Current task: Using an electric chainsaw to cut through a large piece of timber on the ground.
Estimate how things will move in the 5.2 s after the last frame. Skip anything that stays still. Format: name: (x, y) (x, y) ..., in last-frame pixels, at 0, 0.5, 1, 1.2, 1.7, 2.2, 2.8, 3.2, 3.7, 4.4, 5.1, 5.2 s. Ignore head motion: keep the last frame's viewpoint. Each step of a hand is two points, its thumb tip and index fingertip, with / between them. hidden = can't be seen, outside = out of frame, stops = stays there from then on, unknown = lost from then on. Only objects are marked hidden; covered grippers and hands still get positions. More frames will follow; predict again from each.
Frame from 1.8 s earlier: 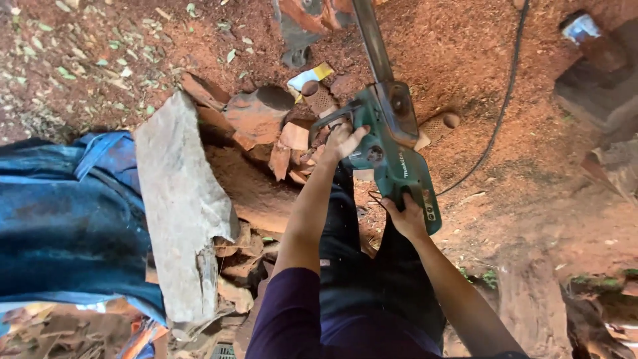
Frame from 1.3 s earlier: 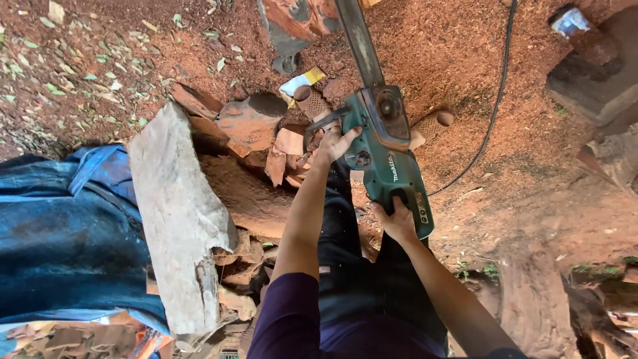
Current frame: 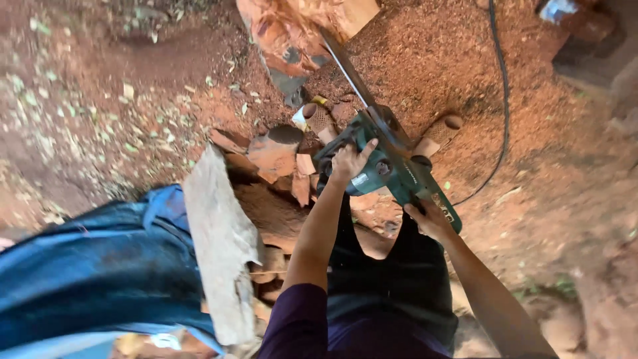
green Makita electric chainsaw: (389, 155) (373, 156) (366, 157) (366, 153) (371, 159) (382, 156) (373, 160) (370, 161) (401, 146) (382, 146) (370, 152) (369, 152)
left hand: (370, 157)/(358, 139) (348, 151)/(358, 149) (344, 156)/(354, 151) (343, 154)/(353, 149) (366, 154)/(351, 161) (382, 143)/(363, 157) (362, 151)/(343, 160) (359, 157)/(340, 163) (398, 145)/(380, 157) (371, 147)/(353, 156) (361, 150)/(341, 157) (358, 152)/(340, 157)
right hand: (404, 202)/(413, 217) (374, 212)/(388, 210) (363, 211)/(377, 214) (363, 209)/(376, 209) (367, 215)/(378, 213) (398, 205)/(403, 215) (376, 211)/(386, 211) (374, 214)/(385, 213) (432, 194)/(434, 201) (393, 199)/(403, 199) (372, 199)/(382, 198) (372, 201)/(382, 199)

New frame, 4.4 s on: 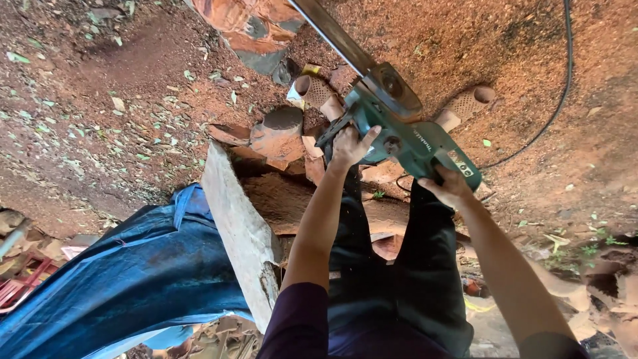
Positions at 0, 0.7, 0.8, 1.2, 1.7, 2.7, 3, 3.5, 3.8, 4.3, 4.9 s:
green Makita electric chainsaw: (394, 120) (380, 127) (380, 127) (377, 124) (377, 121) (369, 122) (368, 121) (381, 113) (392, 101) (456, 133) (420, 138)
left hand: (376, 126)/(359, 138) (367, 130)/(348, 139) (365, 131)/(347, 139) (363, 130)/(346, 135) (362, 126)/(348, 128) (355, 125)/(339, 126) (355, 126)/(340, 128) (365, 122)/(355, 122) (380, 113)/(370, 111) (441, 149)/(424, 142) (427, 147)/(409, 148)
right hand: (415, 182)/(428, 177) (390, 184)/(403, 179) (390, 185)/(403, 181) (388, 184)/(401, 178) (388, 181)/(404, 175) (377, 184)/(395, 172) (375, 182)/(392, 173) (396, 176)/(413, 171) (409, 167)/(430, 156) (499, 180)/(497, 162) (443, 185)/(459, 175)

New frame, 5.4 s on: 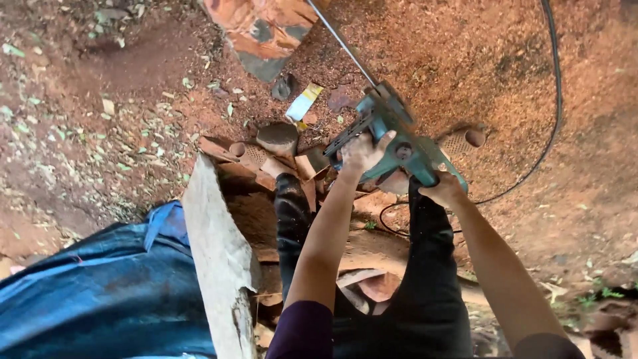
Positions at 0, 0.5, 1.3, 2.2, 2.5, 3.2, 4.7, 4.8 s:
green Makita electric chainsaw: (397, 134) (381, 141) (404, 132) (395, 112) (384, 116) (366, 130) (373, 148) (369, 151)
left hand: (393, 136)/(376, 147) (371, 143)/(353, 154) (391, 136)/(373, 156) (378, 112)/(364, 129) (366, 115)/(350, 132) (352, 127)/(334, 140) (364, 143)/(345, 152) (362, 142)/(342, 153)
right hand: (418, 189)/(428, 180) (389, 198)/(400, 193) (427, 191)/(447, 189) (417, 174)/(433, 168) (405, 175)/(420, 171) (368, 187)/(384, 186) (380, 206)/(392, 206) (373, 204)/(389, 204)

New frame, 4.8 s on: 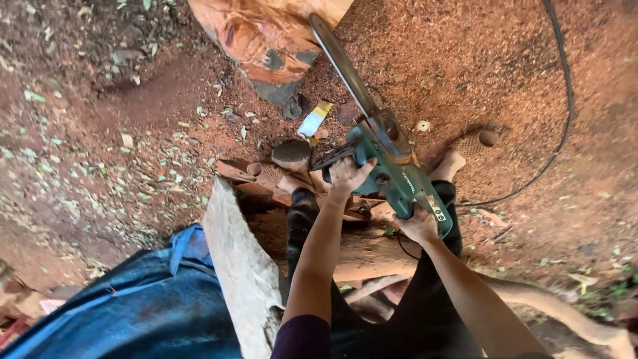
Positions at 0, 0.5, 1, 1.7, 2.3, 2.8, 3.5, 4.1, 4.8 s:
green Makita electric chainsaw: (385, 163) (362, 157) (385, 159) (426, 117) (406, 124) (401, 127) (411, 158) (403, 176) (390, 182)
left hand: (378, 155)/(359, 167) (345, 153)/(331, 166) (376, 164)/(360, 169) (413, 125)/(399, 141) (390, 133)/(378, 141) (382, 136)/(372, 144) (407, 170)/(387, 171) (394, 184)/(374, 184) (374, 187)/(359, 191)
right hand: (394, 213)/(409, 212) (351, 212)/(370, 213) (398, 215)/(415, 211) (474, 173)/(485, 164) (442, 179)/(455, 169) (428, 184)/(444, 176) (430, 221)/(443, 213) (446, 223)/(445, 240) (411, 239)/(429, 244)

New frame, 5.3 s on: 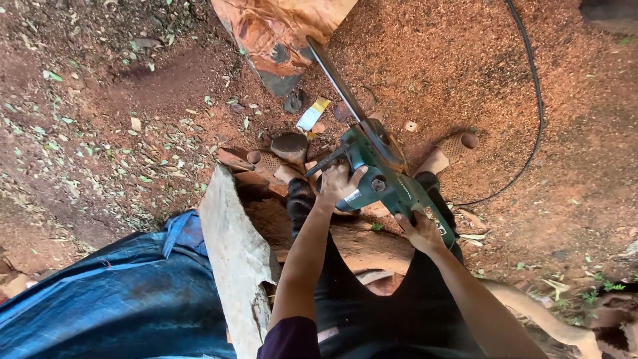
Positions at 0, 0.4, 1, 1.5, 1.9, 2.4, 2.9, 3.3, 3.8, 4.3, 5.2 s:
left hand: (362, 167)/(348, 173) (367, 167)/(351, 173) (369, 167)/(353, 172) (380, 180)/(362, 184) (372, 168)/(354, 172) (376, 161)/(358, 167) (381, 162)/(362, 169) (383, 159)/(362, 167) (384, 162)/(363, 167) (382, 161)/(363, 166) (380, 167)/(360, 171)
right hand: (391, 216)/(406, 222) (393, 215)/(406, 223) (397, 215)/(406, 226) (412, 218)/(417, 238) (411, 205)/(414, 229) (415, 198)/(417, 226) (417, 200)/(422, 229) (419, 197)/(418, 225) (417, 198)/(417, 225) (417, 198)/(416, 223) (415, 205)/(414, 230)

